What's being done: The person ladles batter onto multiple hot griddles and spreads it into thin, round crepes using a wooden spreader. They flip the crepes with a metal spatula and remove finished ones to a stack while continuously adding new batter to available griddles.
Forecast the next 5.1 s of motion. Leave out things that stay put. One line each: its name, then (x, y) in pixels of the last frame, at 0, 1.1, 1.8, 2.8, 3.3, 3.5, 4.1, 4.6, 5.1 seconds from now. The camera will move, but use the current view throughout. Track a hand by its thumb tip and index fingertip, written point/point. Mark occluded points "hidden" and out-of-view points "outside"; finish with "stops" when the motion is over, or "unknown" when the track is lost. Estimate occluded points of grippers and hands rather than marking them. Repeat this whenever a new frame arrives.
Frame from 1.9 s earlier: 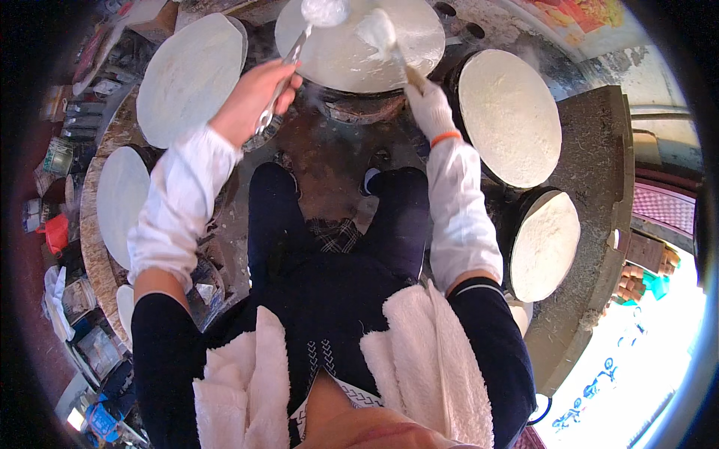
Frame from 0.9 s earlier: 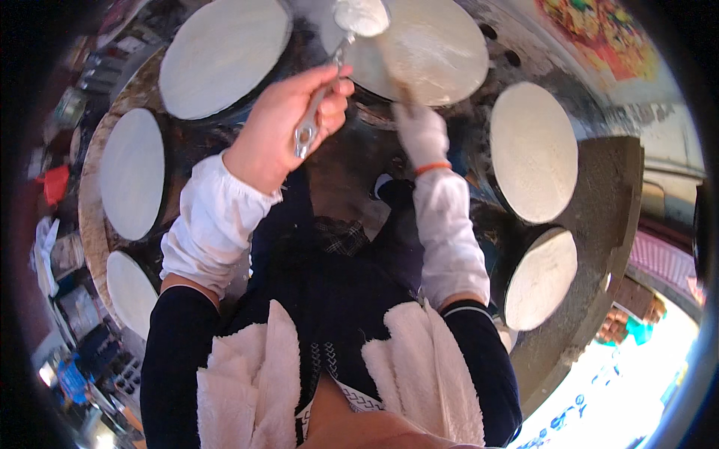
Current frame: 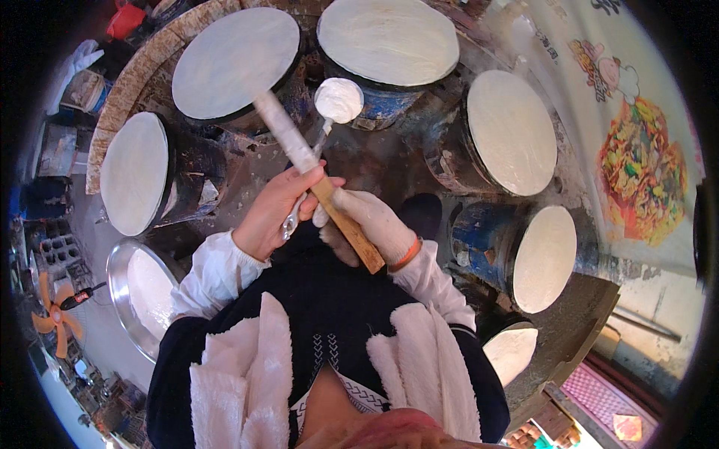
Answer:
metal ladle: (322, 137) (254, 111) (270, 68) (366, 168) (462, 190) (467, 189) (428, 190) (409, 44) (396, 28)
long flat wooden spreader: (318, 182) (250, 156) (257, 119) (322, 184) (418, 192) (421, 190) (399, 214) (475, 101) (460, 76)
thin round crepe: (388, 39) (388, 39) (391, 49) (415, 426) (401, 407) (402, 407) (442, 429) hidden hidden
left hand: (315, 164)/(327, 163) (240, 137)/(263, 130) (249, 100)/(268, 96) (322, 173)/(342, 167) (438, 183)/(447, 182) (441, 182)/(449, 180) (408, 210)/(418, 207) (424, 67)/(415, 76) (368, 51)/(379, 29)
right hand: (339, 195)/(323, 220) (456, 76)/(437, 74) (455, 47)/(458, 46) outside (389, 395)/(390, 397) (386, 392)/(387, 393) (441, 285)/(458, 257) (460, 166)/(471, 131) (439, 99)/(447, 88)

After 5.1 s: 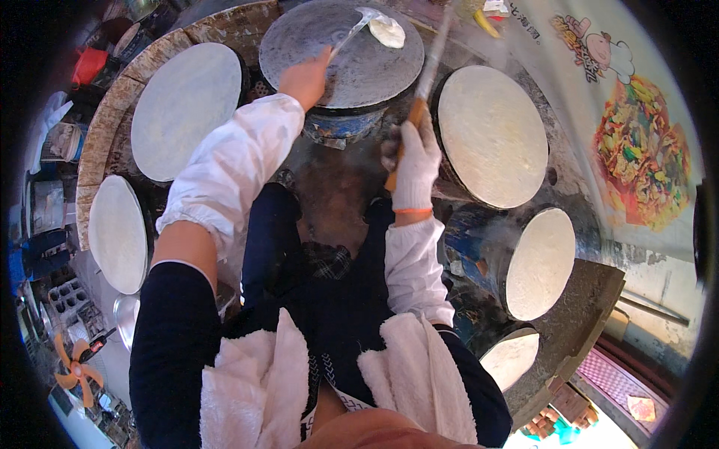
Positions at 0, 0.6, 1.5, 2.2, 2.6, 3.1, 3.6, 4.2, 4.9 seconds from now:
metal ladle: (346, 39) (248, 46) (261, 198) (261, 197) (260, 199) (255, 203) (254, 204) (244, 202) (229, 210)
long flat wooden spreader: (425, 90) (377, 41) (395, 56) (399, 35) (322, 43) (313, 55) (313, 56) (336, 94) (255, 79)
left hand: (319, 73)/(328, 45) (254, 81)/(249, 98) (251, 242)/(253, 238) (252, 241)/(254, 237) (253, 242)/(254, 239) (249, 245)/(251, 243) (249, 248)/(250, 245) (246, 246)/(248, 244) (235, 250)/(237, 248)
right hand: (402, 124)/(412, 105) (364, 69)/(369, 55) (387, 83)/(395, 70) (399, 64)/(408, 58) (351, 72)/(353, 61) (354, 83)/(351, 69) (353, 77)/(351, 67) (369, 134)/(367, 122) (255, 107)/(257, 98)

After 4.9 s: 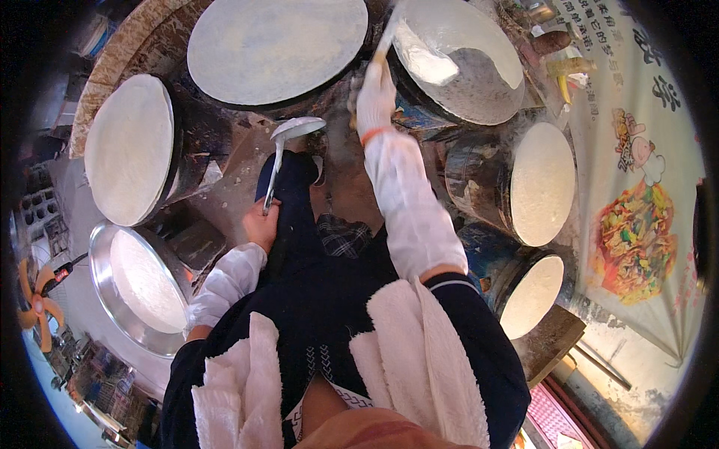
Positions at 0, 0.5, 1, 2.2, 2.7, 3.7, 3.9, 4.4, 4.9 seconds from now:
metal ladle: (279, 159) (282, 160) (305, 154) (324, 154) (324, 156) (387, 71) (417, 35) (426, 71) (408, 35)
long flat wooden spreader: (385, 43) (446, 123) (486, 137) (504, 123) (484, 90) (495, 96) (471, 100) (445, 80) (471, 96)
left hand: (273, 206)/(275, 203) (275, 205)/(276, 203) (292, 200)/(292, 198) (308, 196)/(306, 194) (308, 195)/(306, 195) (372, 94)/(380, 100) (417, 51)/(414, 62) (424, 82)/(430, 91) (405, 47)/(414, 53)
right hand: (375, 70)/(373, 61) (427, 139)/(416, 137) (471, 161)/(462, 165) (494, 141)/(505, 130) (476, 113)/(481, 104) (485, 115)/(488, 110) (476, 138)/(482, 123) (439, 121)/(445, 107) (452, 137)/(463, 119)

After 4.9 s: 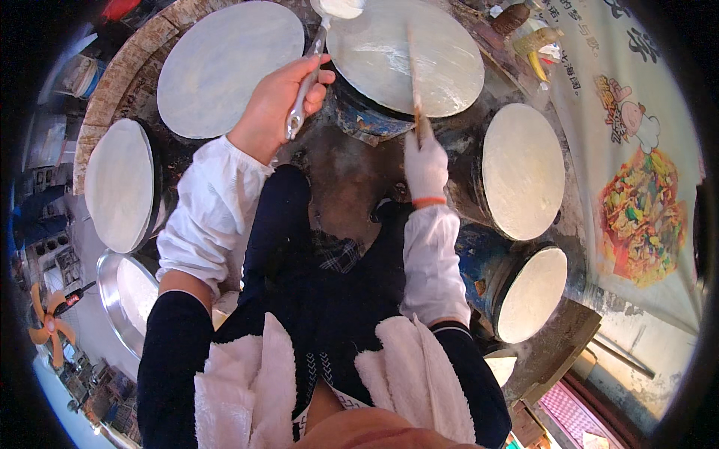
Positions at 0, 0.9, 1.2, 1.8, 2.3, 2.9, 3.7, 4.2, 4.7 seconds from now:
metal ladle: (318, 45) (299, 15) (297, 22) (207, 273) (302, 195) (436, 271) (498, 302) (486, 324) (475, 340)
long flat wooden spreader: (416, 90) (425, 40) (393, 54) (315, 191) (397, 173) (473, 349) (474, 448) (333, 433) (349, 439)
thin round crepe: (501, 368) (501, 368) (501, 368) (501, 368) (501, 368) (501, 368) (478, 423) (392, 418) (395, 428)
left hand: (314, 58)/(331, 60) outside (295, 31)/(310, 34) (210, 288)/(225, 274) (275, 228)/(295, 211) (397, 280)/(413, 271) (478, 311)/(478, 300) (475, 328)/(473, 318) (455, 346)/(456, 339)
right hand: (402, 136)/(413, 115) (423, 66)/(430, 58) (400, 75)/(415, 71) (325, 225)/(317, 211) (387, 226)/(387, 219) (456, 348)/(455, 347) (470, 436)/(468, 435) (346, 416)/(344, 410) (365, 420)/(359, 414)

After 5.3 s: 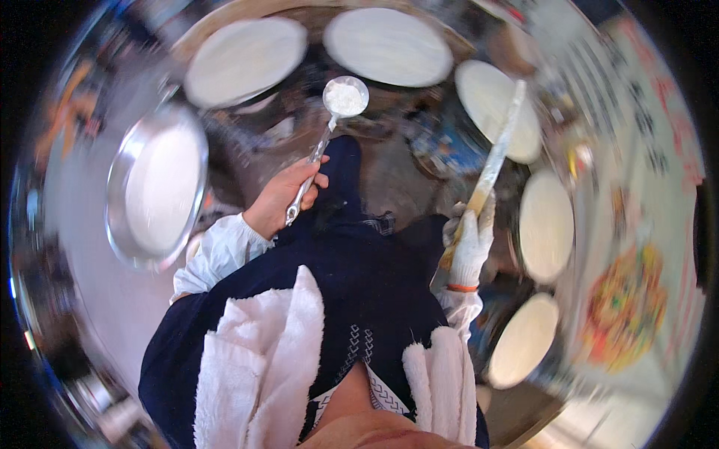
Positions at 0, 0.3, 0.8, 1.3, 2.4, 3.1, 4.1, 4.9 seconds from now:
metal ladle: (325, 137) (199, 190) (184, 221) (187, 225) (116, 197) (511, 162) (458, 423) (496, 379)
long flat wooden spreader: (485, 182) (324, 127) (213, 166) (199, 172) (166, 156) (504, 286) (413, 444) (439, 424)
left hand: (315, 164)/(328, 162) (209, 206)/(215, 206) (182, 238)/(183, 242) (185, 234)/(188, 239) (109, 205)/(120, 193) (480, 134)/(485, 154) (451, 405)/(460, 410) (475, 369)/(471, 360)
right hand: (471, 214)/(487, 195) (345, 162)/(344, 135) (226, 163)/(218, 161) (199, 173)/(202, 175) (199, 160)/(186, 148) (486, 288)/(497, 286) (407, 426)/(405, 430) (428, 417)/(428, 419)

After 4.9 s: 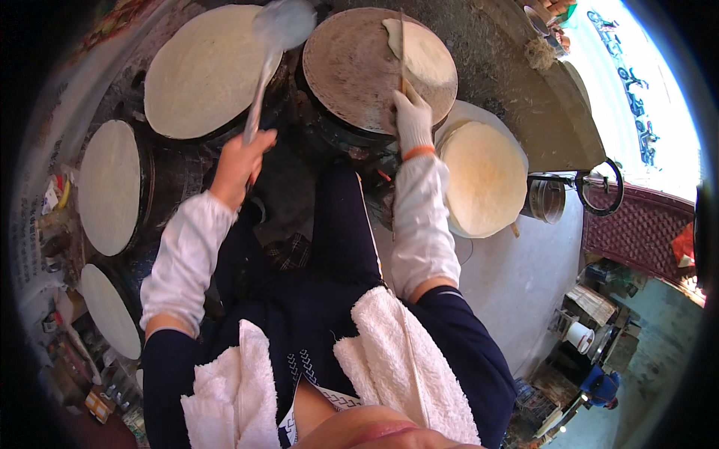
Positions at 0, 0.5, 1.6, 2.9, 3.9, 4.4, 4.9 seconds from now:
metal ladle: (264, 81) (206, 201) (204, 206) (197, 229) (198, 216) stops
long flat wooden spreader: (402, 67) (422, 80) (422, 56) (364, 85) (361, 137) (322, 101) (320, 126)
left hand: (273, 134)/(269, 147) (217, 250)/(218, 244) (219, 250)/(217, 241) (218, 268)/(215, 260) (219, 256)/(216, 247) stops
right hand: (400, 96)/(405, 85) (402, 112)/(412, 102) (428, 84)/(429, 79) (403, 125)/(401, 110) (333, 161)/(339, 153) (311, 118)/(312, 115) (321, 158)/(324, 148)

